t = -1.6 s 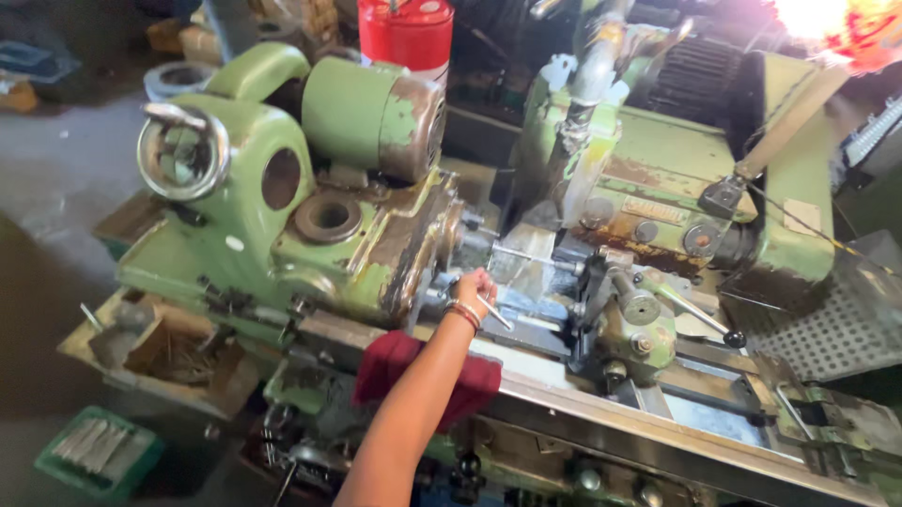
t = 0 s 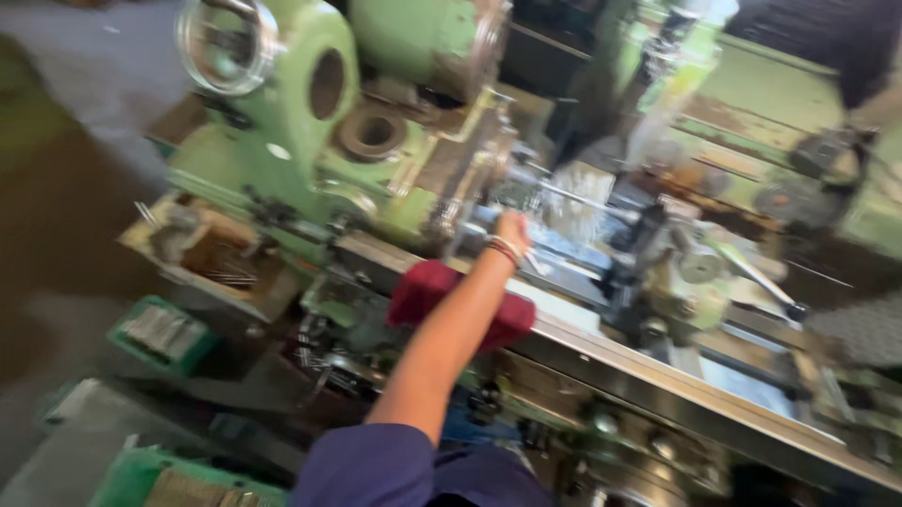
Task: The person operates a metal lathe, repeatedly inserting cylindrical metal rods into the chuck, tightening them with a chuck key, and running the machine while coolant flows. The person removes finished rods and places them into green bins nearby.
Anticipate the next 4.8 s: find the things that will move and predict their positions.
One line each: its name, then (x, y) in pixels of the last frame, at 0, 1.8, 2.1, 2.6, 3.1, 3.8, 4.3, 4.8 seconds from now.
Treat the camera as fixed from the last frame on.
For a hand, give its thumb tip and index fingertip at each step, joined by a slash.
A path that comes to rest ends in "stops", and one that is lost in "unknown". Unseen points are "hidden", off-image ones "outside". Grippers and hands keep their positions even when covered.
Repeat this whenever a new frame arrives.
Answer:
steel rod: (530, 259) (529, 253) (536, 258) (522, 250) (539, 250) (524, 274) (447, 353) (381, 371)
small metal drive dog clamp: hidden (506, 205) (516, 207) (510, 206) (517, 225) (534, 271) (459, 346) (391, 369)
left hand: (515, 212)/(521, 212) (513, 209)/(516, 208) (523, 210)/(525, 210) (521, 208)/(518, 210) (542, 218)/(540, 222) (539, 283)/(543, 266) (467, 352)/(458, 334) (398, 370)/(383, 358)

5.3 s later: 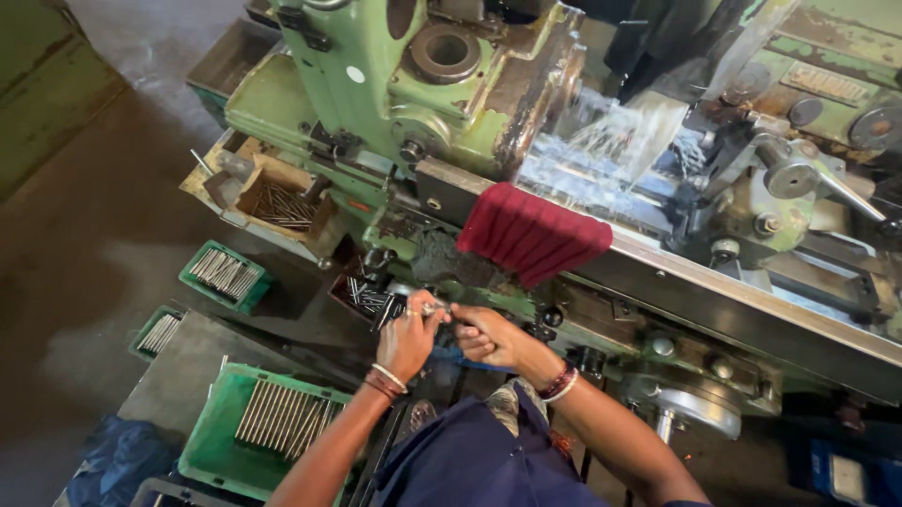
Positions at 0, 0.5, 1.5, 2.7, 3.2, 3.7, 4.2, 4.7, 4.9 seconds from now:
steel rod: hidden hidden hidden hidden (384, 332) (408, 314) (430, 277) (427, 244) (445, 246)
small metal drive dog clamp: (433, 308) (399, 301) (445, 307) (383, 292) (391, 280) (418, 271) (439, 272) (435, 237) (453, 239)
left hand: (441, 309)/(427, 300) (388, 297)/(383, 299) (213, 455)/(201, 442) (305, 338)/(313, 329) (381, 282)/(383, 275) (408, 267)/(409, 262) (435, 272)/(429, 261) (434, 241)/(423, 229) (444, 246)/(439, 231)
right hand: (457, 303)/(453, 317) (399, 301)/(407, 293) (430, 305)/(439, 306) (393, 289)/(396, 288) (408, 280)/(412, 279) (439, 274)/(443, 272) (469, 274)/(461, 293) (497, 239)/(484, 250) (499, 246)/(494, 249)

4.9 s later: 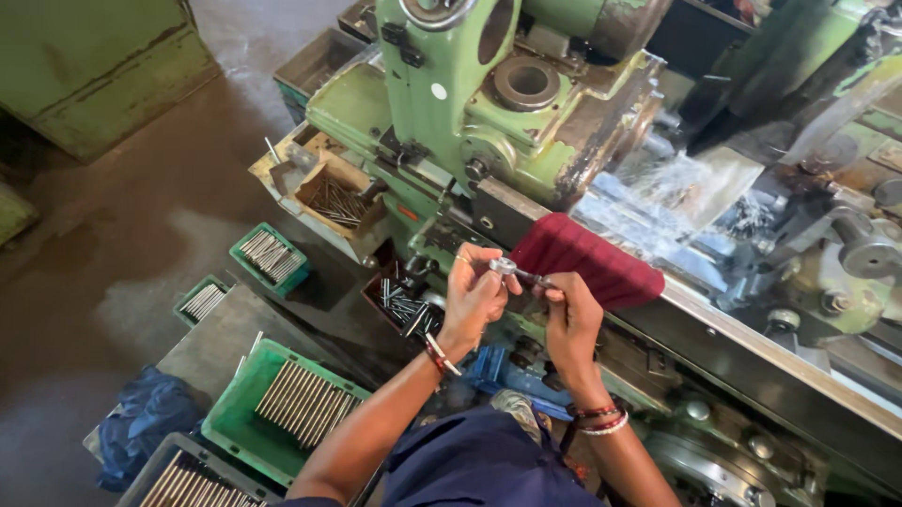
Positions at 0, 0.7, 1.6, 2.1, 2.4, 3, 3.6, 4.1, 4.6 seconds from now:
steel rod: (498, 273) (519, 326) (602, 274) (592, 265) (609, 270) (633, 264) (654, 222) (663, 245) (658, 244)
small metal drive dog clamp: (507, 268) (536, 274) (609, 269) (598, 262) (614, 268) (626, 213) (654, 210) (638, 211) (632, 212)
left hand: (497, 273)/(494, 257) (532, 278)/(527, 261) (643, 274)/(616, 263) (629, 257)/(610, 255) (636, 266)/(617, 263) (644, 211)/(638, 216) (672, 214)/(673, 217) (655, 211)/(656, 213) (650, 208)/(651, 211)
right hand: (552, 282)/(546, 285) (585, 288)/(586, 288) (660, 282)/(638, 292) (651, 269)/(633, 277) (683, 278)/(659, 285) (864, 369)/(827, 367) outside outside outside

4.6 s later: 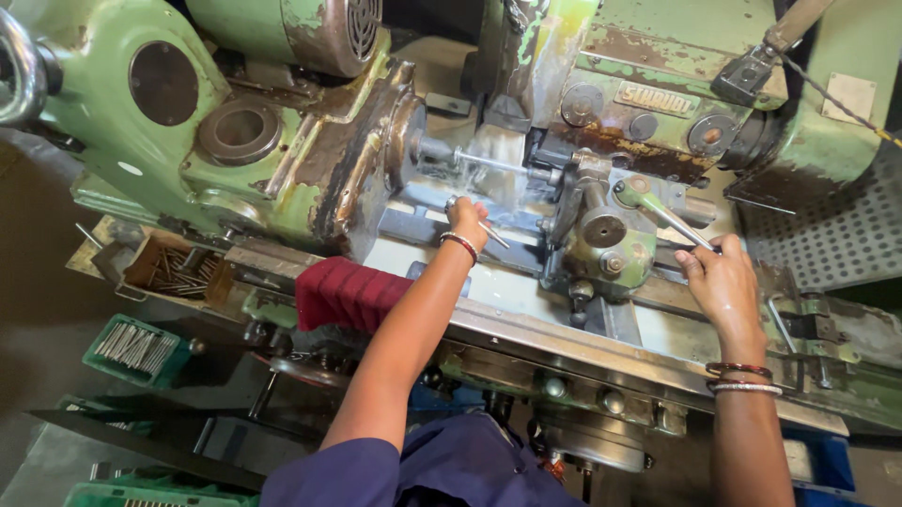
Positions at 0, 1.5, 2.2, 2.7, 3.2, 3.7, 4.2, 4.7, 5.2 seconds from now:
steel rod: (492, 163) (492, 163) (492, 163) (492, 163) (492, 163) (486, 194) (482, 181) (485, 179) (488, 174)
steel rod: (486, 228) (483, 225) (493, 212) (499, 215) (485, 180) (484, 185) (481, 165) (490, 163) (493, 159)
small metal drive dog clamp: (452, 204) (451, 201) (462, 183) (466, 192) (453, 170) (460, 163) (458, 149) stops
small metal drive dog clamp: (458, 156) (458, 156) (458, 156) (458, 156) (458, 156) (451, 178) stops
left hand: (466, 196)/(471, 197) (464, 191)/(467, 191) (473, 177)/(480, 178) (476, 183)/(483, 185) (475, 161)/(467, 162) (462, 162)/(471, 165) (465, 158)/(465, 158) stops

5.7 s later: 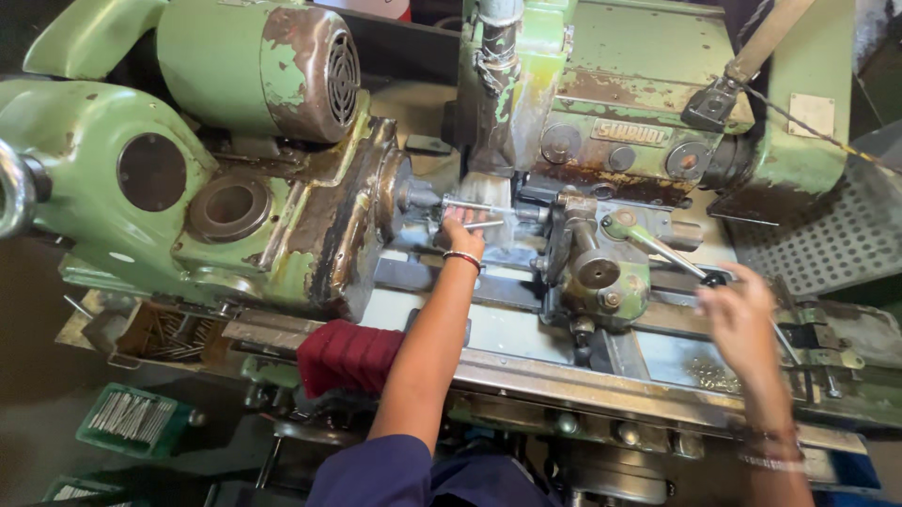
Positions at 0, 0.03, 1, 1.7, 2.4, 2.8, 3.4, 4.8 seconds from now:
steel rod: (476, 225) (475, 231) (291, 371) (246, 428) (284, 441) (314, 445) (302, 471) (339, 431)
small metal drive dog clamp: (437, 228) (435, 232) (308, 347) (264, 405) (293, 425) (320, 436) (264, 478) hidden
left hand: (449, 209)/(453, 206) (448, 211)/(452, 208) (311, 359)/(306, 325) (268, 417)/(259, 386) (312, 422)/(296, 406) (335, 432)/(321, 420) (259, 457)/(265, 463) (278, 394)/(292, 401)
right hand: (710, 299)/(709, 311) (730, 305)/(724, 318) (802, 481)/(773, 470) (759, 458)/(742, 456) (492, 440)/(482, 426) (404, 414)/(404, 419) (516, 416)/(513, 376) (380, 414)/(396, 399)

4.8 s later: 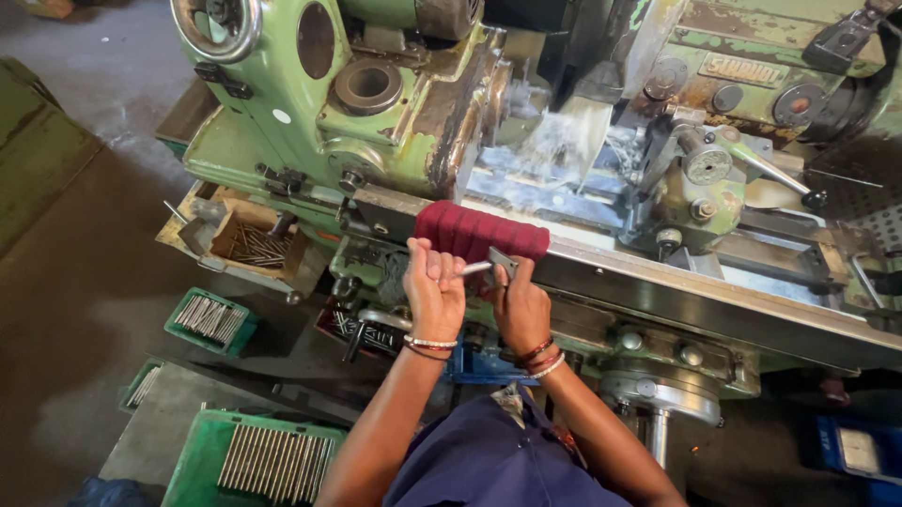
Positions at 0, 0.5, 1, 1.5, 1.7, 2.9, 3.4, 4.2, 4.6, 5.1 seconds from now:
steel rod: (471, 269) (467, 270) (473, 255) (474, 282) (474, 282) (452, 278) (416, 329) (440, 303) (409, 315) (340, 317)
small metal drive dog clamp: hidden hidden hidden hidden hidden hidden (393, 314) (445, 304) (415, 315) (349, 314)
flat metal snap gauge: (502, 262) (504, 268) (499, 268) (490, 267) (491, 270) (500, 303) hidden hidden hidden hidden
left hand: (412, 240)/(426, 245) (423, 243)/(426, 254) (408, 238)/(421, 244) (434, 244)/(448, 250) (434, 245)/(447, 252) (418, 257)/(424, 264) (393, 293)/(408, 297) (462, 296)/(451, 302) (428, 301)/(413, 313) (352, 298)/(350, 317)
right hand: (498, 268)/(511, 260) (502, 277)/(515, 271) (494, 276)/(506, 265) (487, 270)/(500, 272) (486, 277)/(500, 273) (508, 309)/(515, 299) (573, 303)/(579, 291) (483, 296)/(474, 314) (443, 305)/(444, 320) (379, 296)/(381, 314)

